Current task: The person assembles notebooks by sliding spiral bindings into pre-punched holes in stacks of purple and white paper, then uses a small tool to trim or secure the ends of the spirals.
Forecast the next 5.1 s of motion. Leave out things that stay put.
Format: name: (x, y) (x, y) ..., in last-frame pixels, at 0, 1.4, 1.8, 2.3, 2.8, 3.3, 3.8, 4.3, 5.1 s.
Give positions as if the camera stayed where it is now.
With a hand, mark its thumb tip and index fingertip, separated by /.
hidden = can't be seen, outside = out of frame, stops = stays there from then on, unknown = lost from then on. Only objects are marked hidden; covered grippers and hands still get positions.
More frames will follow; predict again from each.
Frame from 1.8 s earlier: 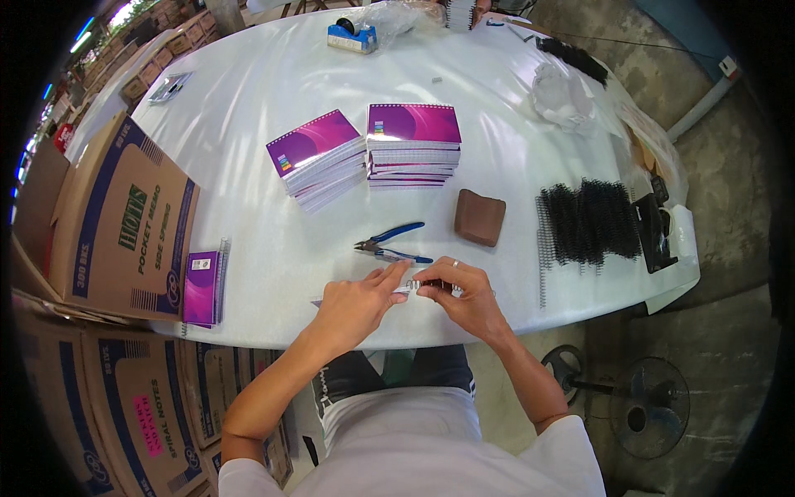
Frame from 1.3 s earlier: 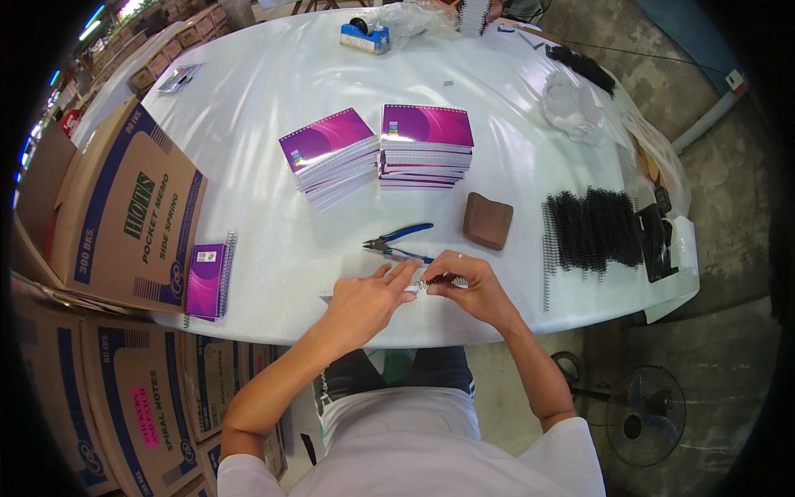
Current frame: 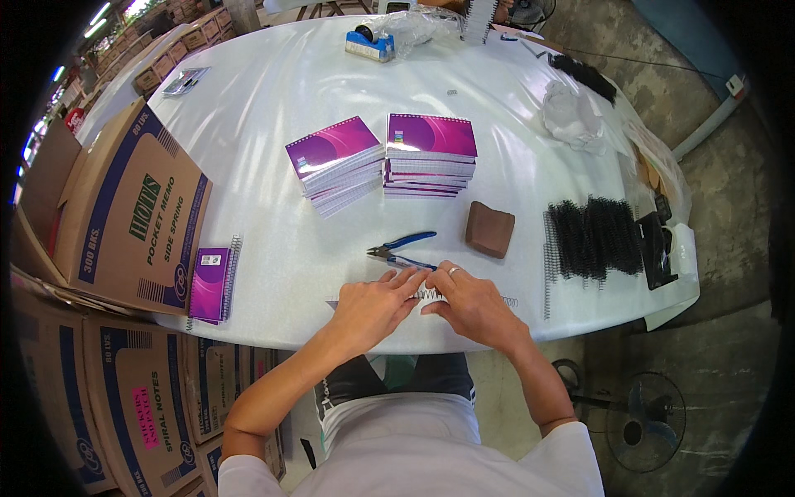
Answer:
brown rubber pad: (489, 230) (405, 272) (403, 282) (396, 272) (390, 255) (388, 254) (460, 232) (481, 237) (481, 237)
blue-handled wire cutters: (397, 250) (397, 250) (397, 250) (397, 250) (397, 250) (397, 250) (397, 250) (391, 233) (360, 300)
purple pocket notebook: (383, 298) (365, 295) (361, 291) (362, 283) (365, 282) (365, 284) (363, 285) (320, 255) (310, 258)
black spiral coil: (470, 298) (442, 297) (431, 300) (423, 292) (407, 283) (400, 283) (403, 287) (348, 250) (343, 249)
left hand: (416, 305)/(423, 273) (394, 306)/(387, 245) (392, 296)/(387, 247) (384, 292)/(362, 217) (379, 284)/(349, 224) (379, 285)/(350, 224) (376, 285)/(376, 247) (340, 289)/(332, 249) (344, 282)/(324, 246)
right hand: (428, 303)/(430, 290) (427, 292)/(400, 269) (435, 291)/(402, 271) (417, 281)/(390, 259) (407, 277)/(384, 256) (396, 270)/(380, 254) (456, 245)/(458, 222) (413, 238)/(399, 218) (367, 315)/(362, 287)

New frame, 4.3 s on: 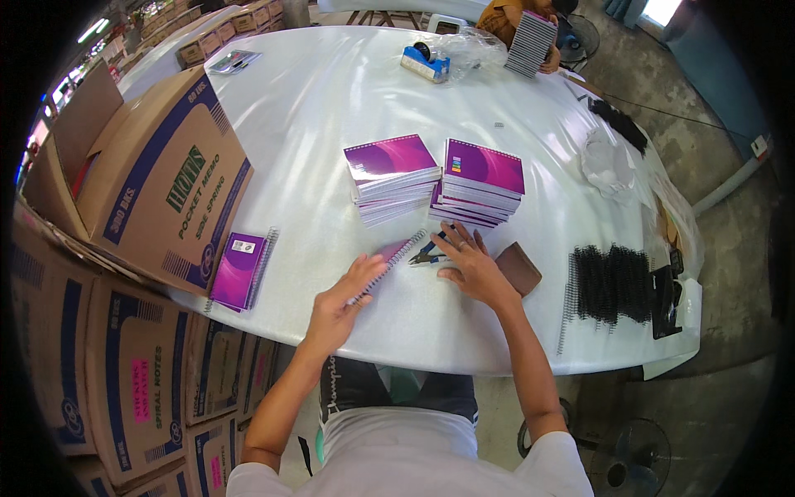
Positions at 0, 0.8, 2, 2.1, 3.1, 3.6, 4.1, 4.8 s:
blue-handled wire cutters: (431, 253) (392, 313) (441, 266) stops
purple pocket notebook: (381, 265) (377, 265) (236, 263) stops
black spiral coil: (391, 263) (385, 261) (264, 268) stops
purple cover sheet: (390, 159) (390, 159) (392, 166) (388, 166) (483, 127) (506, 165) stops
purple pocket notebook: hidden hidden hidden hidden (399, 164) (394, 164) (398, 169) (386, 144)
left hand: (376, 299)/(375, 260) (380, 293)/(368, 255) (333, 241)/(326, 193) (339, 235)/(331, 187) (385, 200)/(388, 162) (381, 194)/(387, 164) (377, 179)/(384, 159) (378, 162)/(376, 146)
right hand: (449, 261)/(440, 240) (400, 328)/(401, 301) (394, 197)/(385, 183) (393, 197)/(384, 183) (487, 147)/(490, 127) (434, 189)/(443, 168) (412, 198)/(411, 190) (393, 170)/(394, 146)

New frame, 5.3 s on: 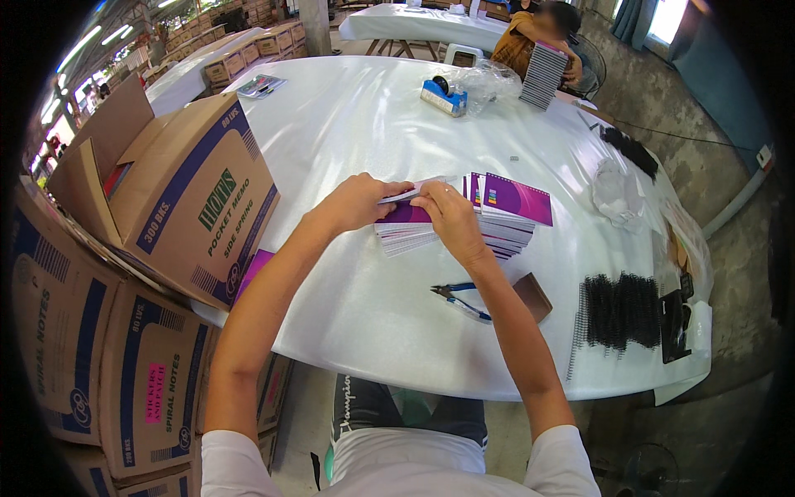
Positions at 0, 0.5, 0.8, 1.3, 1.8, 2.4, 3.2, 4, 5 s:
brown rubber pad: (532, 297) (532, 297) (532, 297) (532, 297) (532, 297) (532, 297) (525, 300) (480, 346) (482, 351)
purple pocket notebook: (412, 193) (451, 305) (428, 336) (430, 344) (425, 348) (422, 346) (424, 360) (426, 349) (422, 355)
black spiral coil: hidden hidden hidden (581, 302) (538, 332) (489, 351) (484, 377) (486, 366) (481, 363)
left hand: (390, 210)/(408, 184) (407, 339)/(421, 280) (417, 339)/(381, 279) (452, 360)/(464, 328) (456, 357)/(463, 323) (459, 355)/(469, 321) (459, 381)/(481, 355) (449, 365)/(460, 300) (445, 362)/(450, 314)
right hand: (414, 202)/(421, 193) (468, 310)/(471, 295) (438, 345)/(448, 331) (551, 319)/(554, 314) (529, 333)/(532, 324) (479, 350)/(477, 343) (544, 315)/(526, 291) (496, 355)/(464, 332) (501, 365)/(469, 338)

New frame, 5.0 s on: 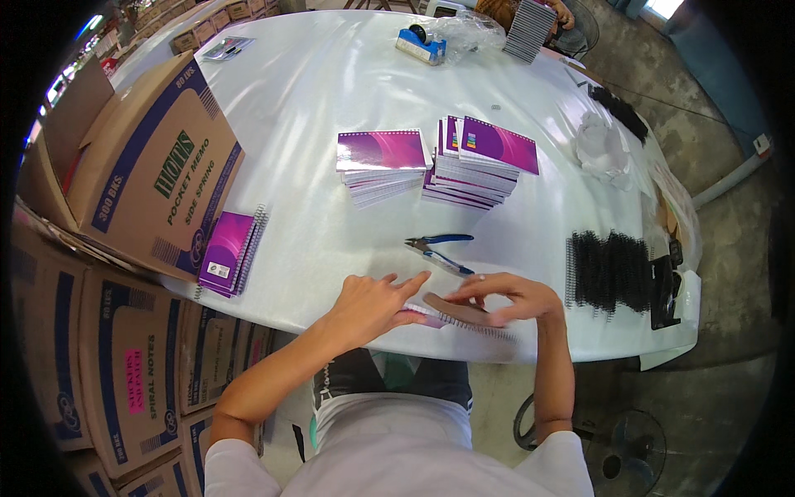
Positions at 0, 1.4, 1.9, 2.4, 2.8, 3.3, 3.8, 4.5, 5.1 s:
brown rubber pad: (462, 311) (462, 277) (465, 276) (467, 270) (444, 291) (427, 291) (418, 283) (404, 274) (386, 275)
purple pocket notebook: (397, 314) (401, 345) (407, 341) (383, 297) (387, 287) (391, 294) stops
black spiral coil: (462, 323) (452, 326) (448, 332) (457, 302) (457, 307) (439, 313) (419, 306) (412, 299) (408, 302)
left hand: (423, 322)/(427, 269) (379, 319)/(418, 296) (400, 346)/(411, 313) (412, 312)/(430, 267) (404, 299)/(418, 261) (400, 302)/(416, 248) (394, 301)/(355, 223) (390, 300)/(359, 229) (382, 295)/(349, 227)
right hand: (484, 326)/(448, 295) (460, 305)/(466, 272) (423, 353)/(427, 325) (472, 300)/(463, 267) (466, 300)/(443, 275) (448, 298)/(427, 276) (439, 296)/(413, 274) (417, 289)/(396, 267) (397, 289)/(388, 265)

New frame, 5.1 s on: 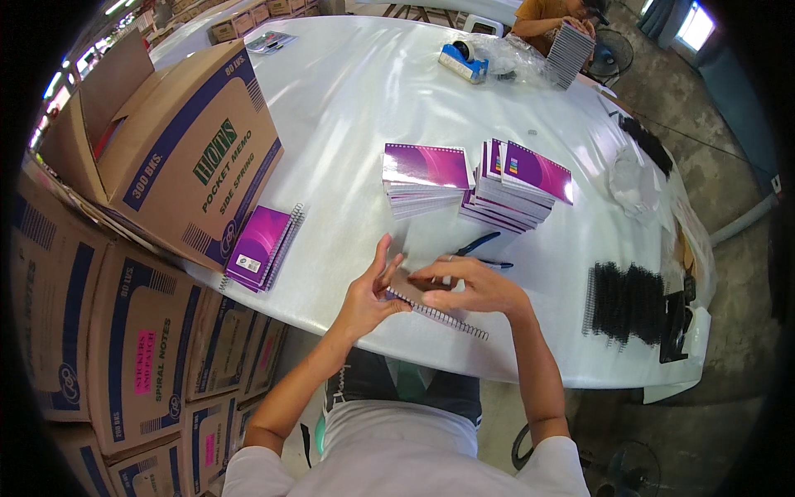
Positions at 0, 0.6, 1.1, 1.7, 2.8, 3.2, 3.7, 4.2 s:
brown rubber pad: (419, 287) (557, 281) stops
blue-handled wire cutters: (476, 252) (470, 254) (423, 305) (433, 280) (437, 262) (468, 263) (484, 262) (484, 270)
purple pocket notebook: (420, 307) (400, 253) (411, 256) (379, 248) (252, 244) stops
black spiral coil: (437, 316) (403, 254) (415, 255) (394, 246) (285, 242) (280, 248) stops
left hand: (413, 306)/(385, 236) (389, 284)/(391, 247) (406, 285)/(398, 245) (378, 277)/(378, 234) (290, 278)/(288, 241) (425, 194)/(432, 161) (419, 189)/(425, 165) (414, 190)/(426, 166)
right hand: (429, 302)/(421, 278) (477, 270)/(474, 248) (420, 324)/(422, 295) (441, 290)/(439, 278) (436, 252)/(435, 243) (453, 288)/(458, 262) (450, 268)/(452, 259) (436, 281)/(438, 271)

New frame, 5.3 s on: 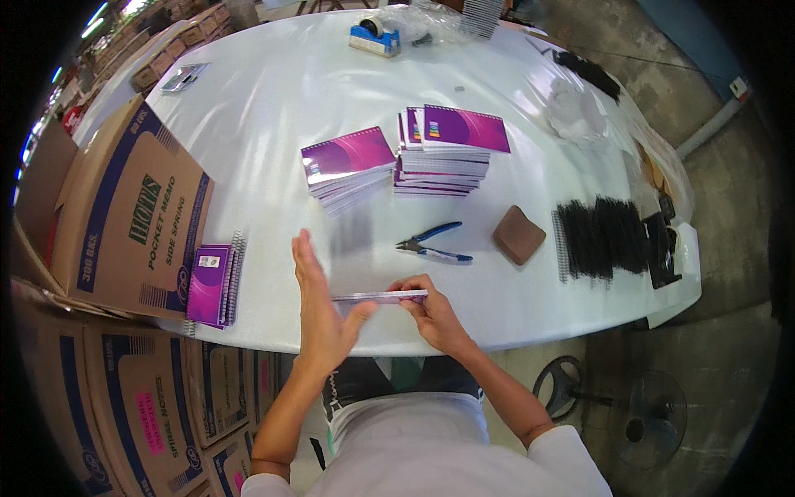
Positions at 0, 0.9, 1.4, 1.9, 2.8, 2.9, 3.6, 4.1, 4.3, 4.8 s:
brown rubber pad: (518, 235) (518, 235) (518, 235) (518, 235) (433, 297) (442, 300) (407, 282) (391, 264) (388, 268) (384, 263)
purple pocket notebook: (378, 296) (378, 303) (378, 303) (379, 307) (369, 313) (368, 311) (363, 297) (375, 286) stops
black spiral coil: hidden (488, 265) (456, 290) (467, 302) (444, 317) (449, 310) (429, 297) (419, 285) (410, 285) (401, 281)
left hand: (384, 298)/(328, 237) (413, 306)/(417, 267) (417, 304)/(419, 262) (418, 316)/(426, 286) (407, 323)/(403, 256) (407, 322)/(404, 254) (398, 302)/(390, 240) (384, 288)/(344, 211) (386, 289)/(329, 218) (384, 287)/(338, 224)
right hand: (398, 303)/(398, 287) (477, 272)/(469, 258) (441, 298)/(433, 288) (434, 320)/(431, 304) (470, 306)/(436, 294) (462, 305)/(432, 291) (441, 294)/(414, 276) (419, 278)/(397, 262) (415, 279)/(394, 263) (412, 279)/(391, 265)

